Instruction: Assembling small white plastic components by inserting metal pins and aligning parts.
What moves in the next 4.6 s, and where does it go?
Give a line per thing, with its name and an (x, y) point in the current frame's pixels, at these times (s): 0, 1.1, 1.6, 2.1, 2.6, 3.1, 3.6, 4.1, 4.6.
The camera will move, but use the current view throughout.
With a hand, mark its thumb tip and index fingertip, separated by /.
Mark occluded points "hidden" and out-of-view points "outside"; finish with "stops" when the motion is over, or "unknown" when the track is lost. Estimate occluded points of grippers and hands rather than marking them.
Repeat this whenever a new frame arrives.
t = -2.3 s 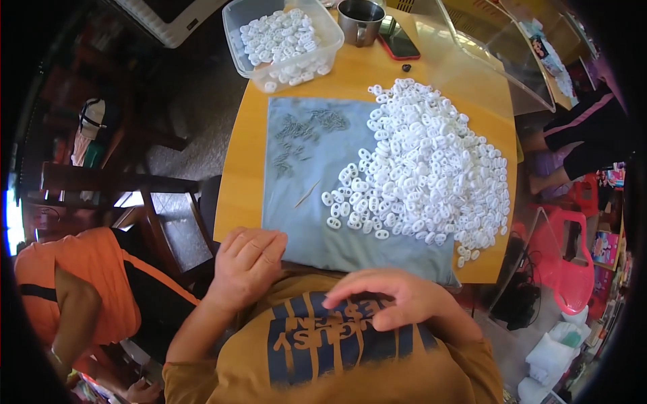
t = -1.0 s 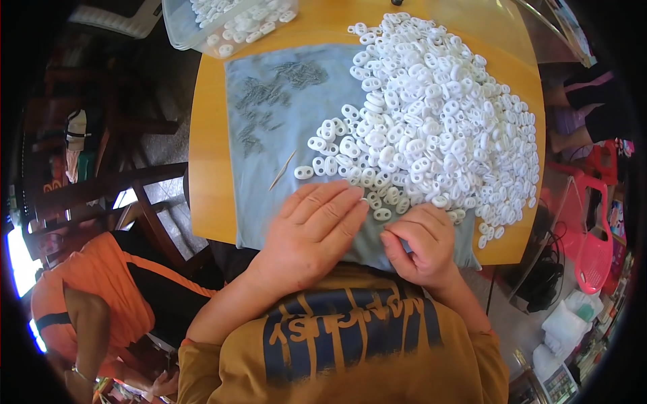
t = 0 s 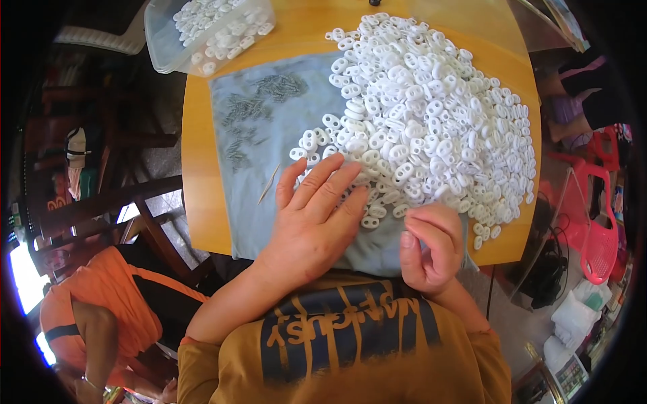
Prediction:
small white plastic insert: hidden hidden hidden (388, 223) (346, 236) (300, 232) (271, 218) stops
left hand: (348, 214)/(363, 192) (381, 212)/(398, 196) (395, 205)/(407, 190) (375, 232)/(372, 229) (329, 243)/(335, 242) (290, 236)/(295, 231) (270, 224)/(265, 222) (273, 229)/(266, 226) (271, 229)/(266, 228)
right hand: (408, 230)/(410, 221) (431, 229)/(438, 220) (433, 226)/(441, 218) (406, 237)/(415, 221) (353, 243)/(348, 232) (314, 230)/(312, 206) (275, 138)/(275, 132) (275, 137)/(276, 134) (276, 148)/(281, 143)

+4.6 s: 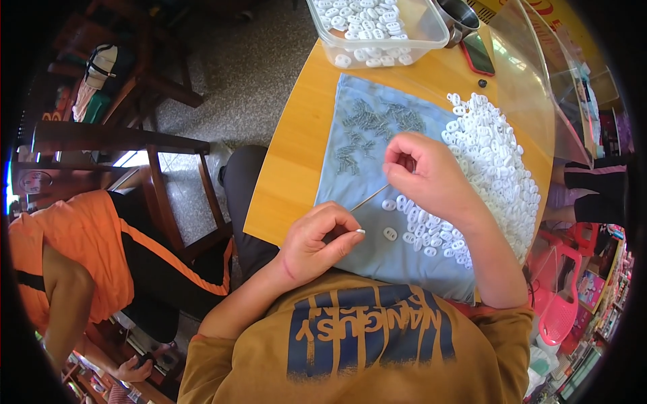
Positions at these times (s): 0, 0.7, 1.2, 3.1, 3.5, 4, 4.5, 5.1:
small white plastic insert: (361, 231) (341, 223) hidden (387, 230) (393, 231) (399, 238) (405, 250) (401, 254)
small metal spring pin: hidden (397, 176) hidden (398, 238) (401, 236) (405, 243) (413, 254) (408, 255)
left hand: (356, 238)/(352, 236) (338, 226)/(338, 219) (342, 237)/(347, 227) (381, 238)/(386, 219) (386, 238)/(390, 220) (386, 247)/(395, 231) (391, 257)/(403, 241) (387, 258)/(401, 246)
right hand: (391, 170)/(397, 168) (405, 182)/(407, 177) (373, 199)/(374, 195) (407, 244)/(415, 237) (409, 242)/(420, 236) (414, 249)/(422, 247) (419, 261)/(428, 259) (414, 261)/(424, 260)

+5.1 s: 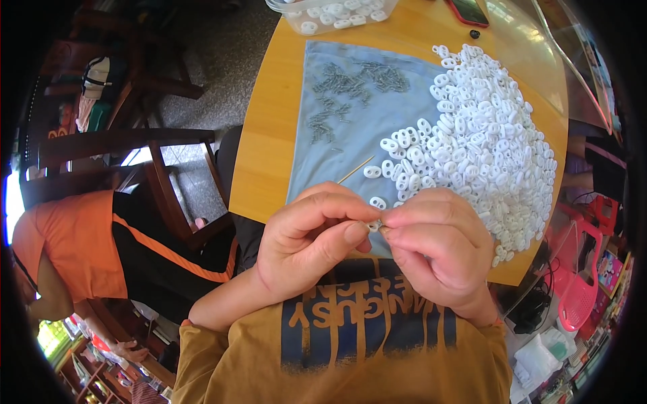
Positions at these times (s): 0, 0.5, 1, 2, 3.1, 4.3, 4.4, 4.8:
small white plastic insert: (373, 225) (372, 222) (373, 225) (318, 193) (343, 200) (413, 179) (436, 177) (391, 218)
small metal spring pin: (383, 227) (382, 228) (385, 225) (330, 194) hidden hidden hidden hidden
white oval two-hole plastic shell: (378, 203) (378, 203) (378, 203) hidden (442, 192) (477, 258) (488, 258) (460, 258)
left hand: (357, 231)/(373, 216) (360, 234)/(370, 210) (360, 239)/(371, 210) (315, 205)/(315, 181) (335, 209)/(336, 186) (410, 188)/(410, 173) (432, 186)/(435, 172) (384, 221)/(391, 205)
right hand: (395, 234)/(398, 232) (396, 236)/(400, 234) (393, 234)/(403, 226) (387, 220)/(380, 208) (460, 202)/(447, 180) (492, 269)/(483, 253) (500, 271)/(491, 255) (465, 269)/(464, 257)

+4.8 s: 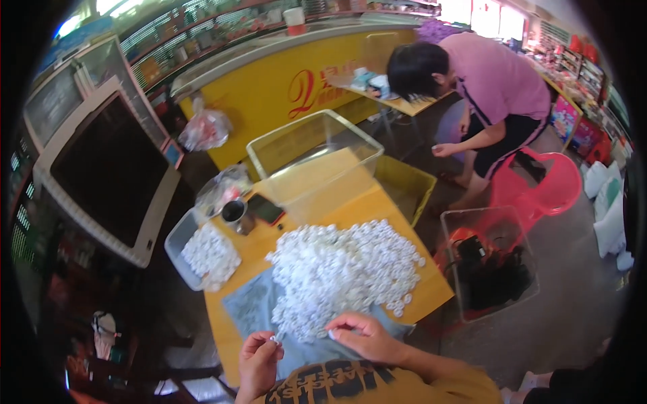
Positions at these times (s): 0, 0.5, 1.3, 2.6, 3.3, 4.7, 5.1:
small white plastic insert: (275, 340) (260, 341) (280, 324) (275, 322) (277, 320) (273, 324) hidden
white oval two-hole plastic shell: (332, 333) (301, 318) (302, 322) (297, 320) (299, 321) (293, 333) (288, 334)
left hand: (272, 343)/(270, 335) (255, 345)/(252, 333) (279, 328)/(278, 317) (275, 327)/(273, 318) (279, 324)/(276, 315) (276, 336)/(271, 324) (275, 334)/(271, 325)
right hand: (336, 335)/(329, 331) (296, 322)/(285, 309) (297, 322)/(285, 312) (291, 322)/(279, 312) (292, 318)/(280, 308) (279, 327)/(263, 310) (278, 326)/(263, 309)

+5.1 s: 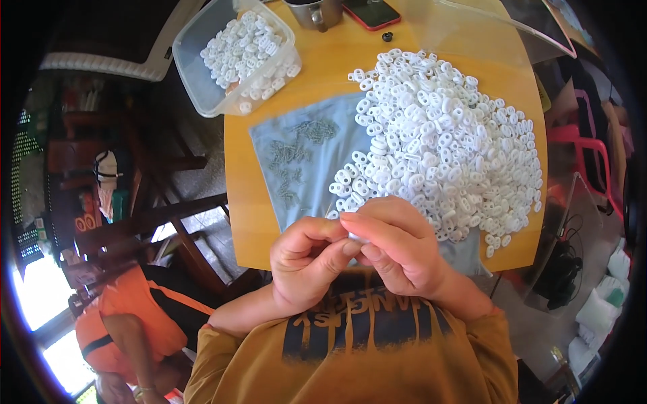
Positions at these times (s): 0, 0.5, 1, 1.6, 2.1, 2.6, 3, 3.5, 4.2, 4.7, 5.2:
white oval two-hole plastic shell: (357, 236) (349, 214) (229, 93) (229, 93) (229, 93) hidden hidden hidden hidden hidden hidden
left hand: (346, 253)/(345, 235) (338, 212)/(341, 194) (262, 172)/(253, 149) (242, 196)/(239, 197) (245, 194)/(241, 196) (235, 184)/(235, 184) (232, 186)/(227, 178) (313, 204)/(318, 193) (419, 233)/(432, 225) (437, 241)/(444, 234) (377, 246)/(383, 233)
right hand: (361, 246)/(348, 215) (360, 226)/(368, 173) (366, 219)/(358, 201) (346, 216)/(335, 207) (347, 212)/(337, 203) (326, 231)/(314, 227) (329, 227)/(321, 226) (337, 318)/(322, 311) (361, 339)/(356, 333) (363, 341)/(358, 339) (383, 267)/(384, 258)

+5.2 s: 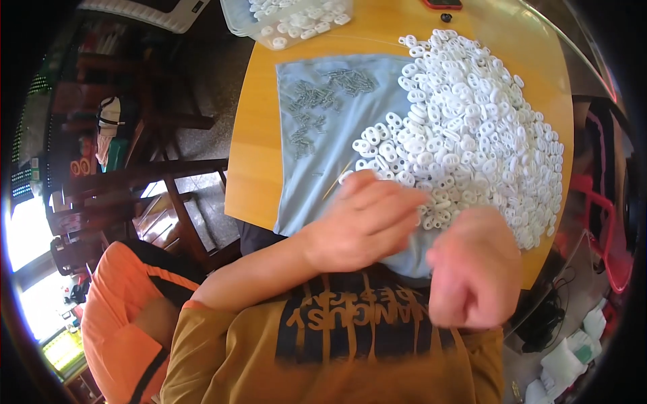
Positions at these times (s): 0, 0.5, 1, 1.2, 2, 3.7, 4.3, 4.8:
small white plastic insert: hidden (290, 171) (301, 164) (297, 155) (379, 96) (391, 112) (393, 105) (363, 69)
small metal spring pin: hidden hidden hidden (329, 140) (396, 109) (397, 116) hidden hidden
left hand: (399, 233)/(412, 217) (278, 173)/(286, 170) (285, 164)/(292, 162) (281, 155)/(288, 154) (366, 103)/(380, 83) (371, 120)/(384, 104) (373, 111)/(389, 97) (353, 72)/(364, 62)
right hand: (422, 255)/(436, 242) (345, 137)/(344, 128) (335, 136)/(337, 132) (339, 147)/(341, 140) (401, 116)/(406, 112) (399, 122)/(407, 114) (403, 111)/(404, 104) (379, 121)/(392, 112)

